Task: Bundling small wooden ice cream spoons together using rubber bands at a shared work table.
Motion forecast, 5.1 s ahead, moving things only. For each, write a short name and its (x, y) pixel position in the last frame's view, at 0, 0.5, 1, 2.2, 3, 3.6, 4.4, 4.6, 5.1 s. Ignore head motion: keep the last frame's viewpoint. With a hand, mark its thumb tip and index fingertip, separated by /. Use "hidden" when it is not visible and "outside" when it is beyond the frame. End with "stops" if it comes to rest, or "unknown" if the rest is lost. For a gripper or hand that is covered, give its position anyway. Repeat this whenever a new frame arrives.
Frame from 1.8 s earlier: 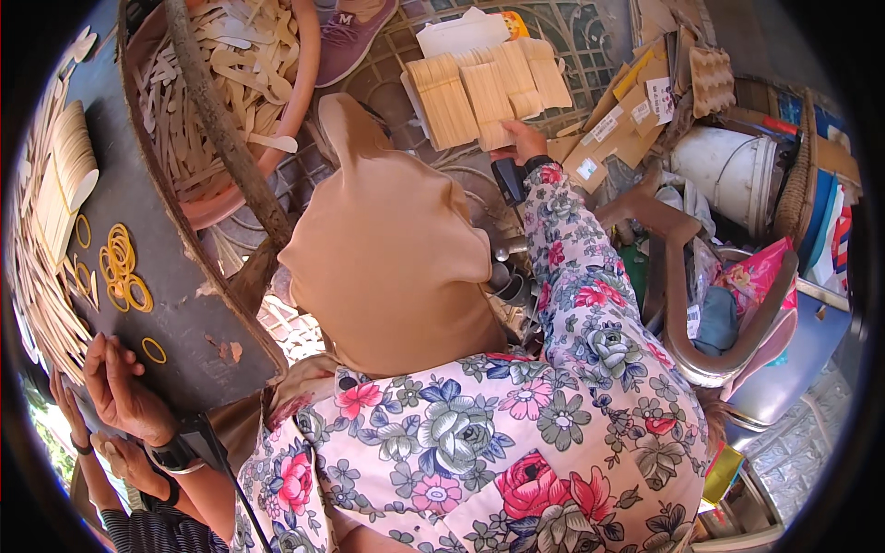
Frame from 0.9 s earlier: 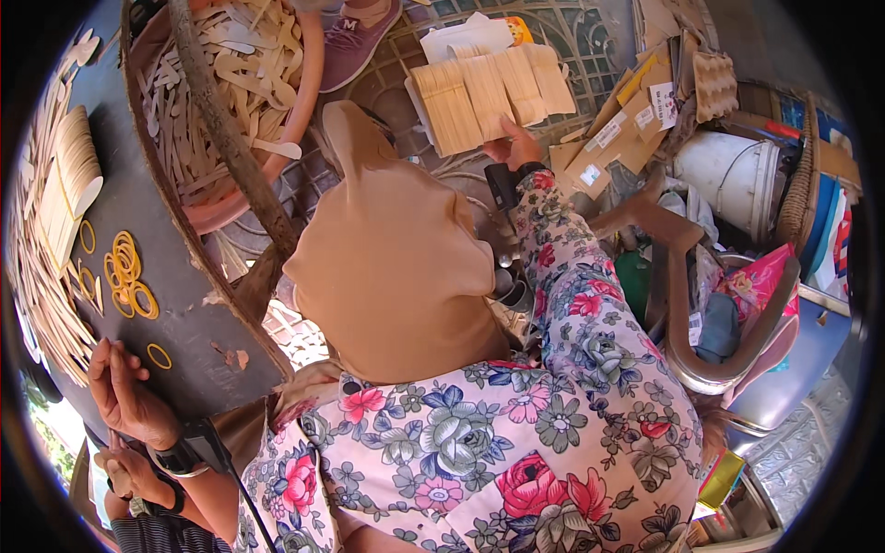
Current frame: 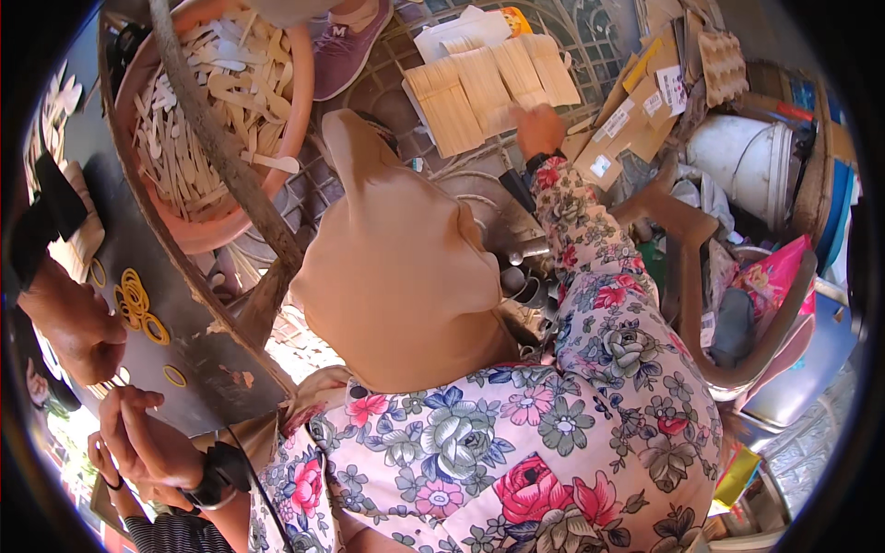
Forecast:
banded bundle of wooden spoons: (485, 91) (449, 102) (428, 112) (431, 112) (434, 109) (459, 86) hidden hidden hidden
left hand: (127, 410)/(124, 388) (388, 90)/(378, 52) (411, 103)/(384, 53) (421, 80)/(402, 64) (415, 52)/(393, 46) unknown
right hand: (508, 109)/(526, 120) (482, 121)/(476, 136) (467, 133)/(471, 150) (469, 113)/(477, 144) (487, 117)/(481, 144) (488, 113)/(493, 113) unknown

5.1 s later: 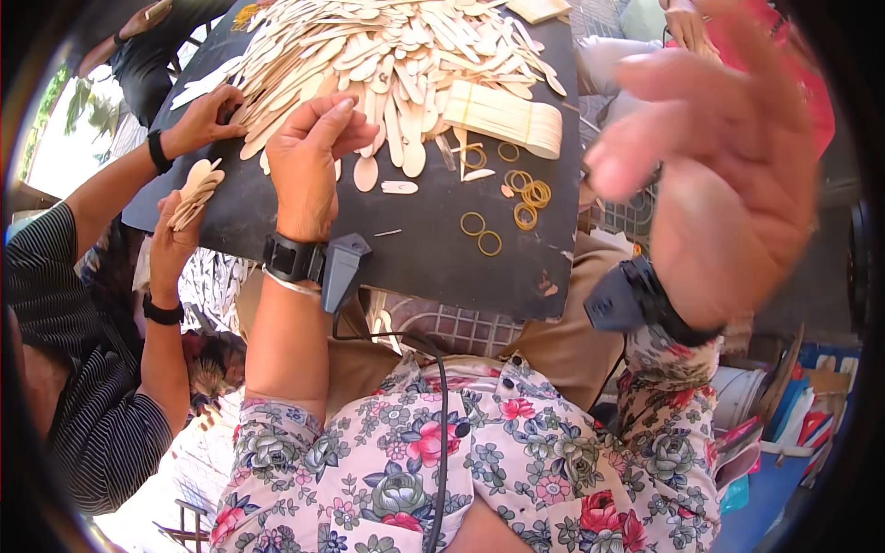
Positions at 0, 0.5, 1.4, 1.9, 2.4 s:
left hand: (342, 103)/(351, 98) (279, 123)/(291, 108) (197, 227)/(218, 212) (204, 154)/(230, 144) (201, 146)/(227, 132)
right hand: (720, 235)/(684, 5) (438, 118)/(445, 97) (228, 221)/(256, 204) (207, 153)/(231, 138) (186, 166)/(206, 142)

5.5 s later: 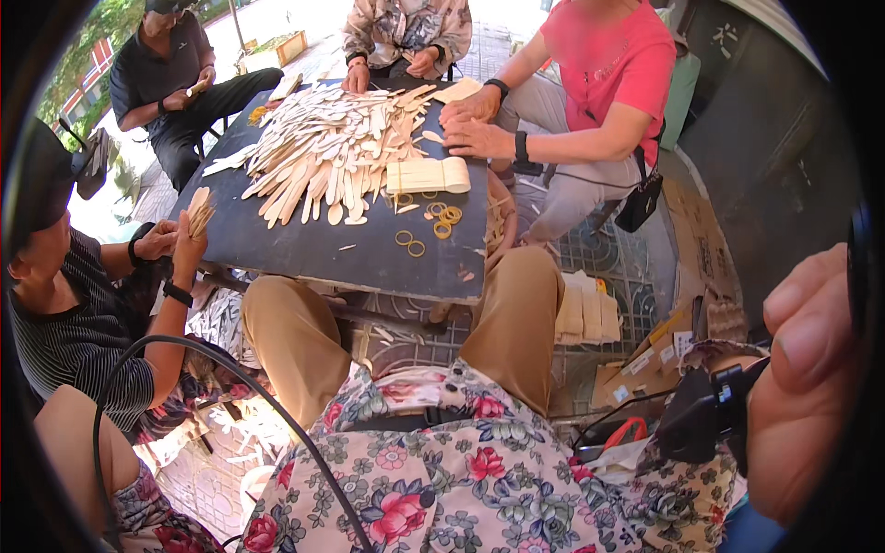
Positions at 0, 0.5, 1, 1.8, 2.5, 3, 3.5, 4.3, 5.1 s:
single wooden spoon: hidden hidden hidden hidden hidden hidden hidden (350, 194) (337, 222)
left hand: (181, 245)/(179, 223) (162, 230)/(165, 208) (43, 277)/(62, 217) (271, 174)/(282, 175) (289, 167)/(298, 169) (322, 177)/(330, 183) (341, 178)/(350, 183) (339, 196)/(341, 200) (343, 202)/(346, 186)

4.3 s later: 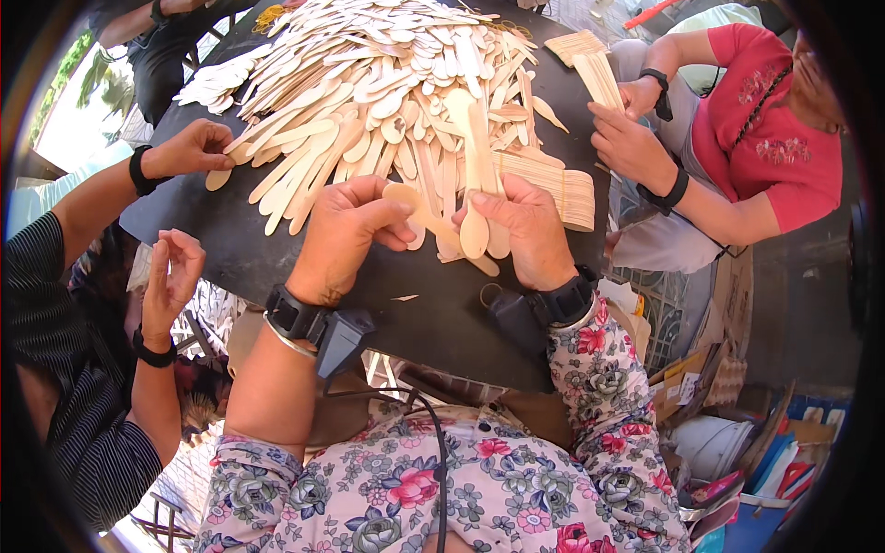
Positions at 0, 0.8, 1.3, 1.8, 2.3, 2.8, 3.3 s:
small bunch of wooden spoons: (477, 166) (456, 175) (457, 182) (450, 176) (430, 194) (462, 192) (430, 259)
single wooden spoon: (434, 225) (413, 300) (413, 300) (413, 300) (413, 300) (413, 300) hidden
a few wooden spoons: hidden (428, 181) (396, 198) (396, 183) (407, 230) (349, 202) (416, 295)
left hand: (405, 206)/(408, 212) (413, 226)/(425, 204) (404, 206)/(408, 202) (402, 200)/(425, 206) (414, 187)/(442, 196) (348, 158)/(375, 178) (414, 251)/(417, 227)
right hand: (480, 197)/(466, 194) (475, 203)/(459, 221) (487, 198)/(458, 230) (489, 198)/(455, 225) (457, 234)/(456, 215) (477, 233)/(464, 253) (494, 231)/(483, 253)

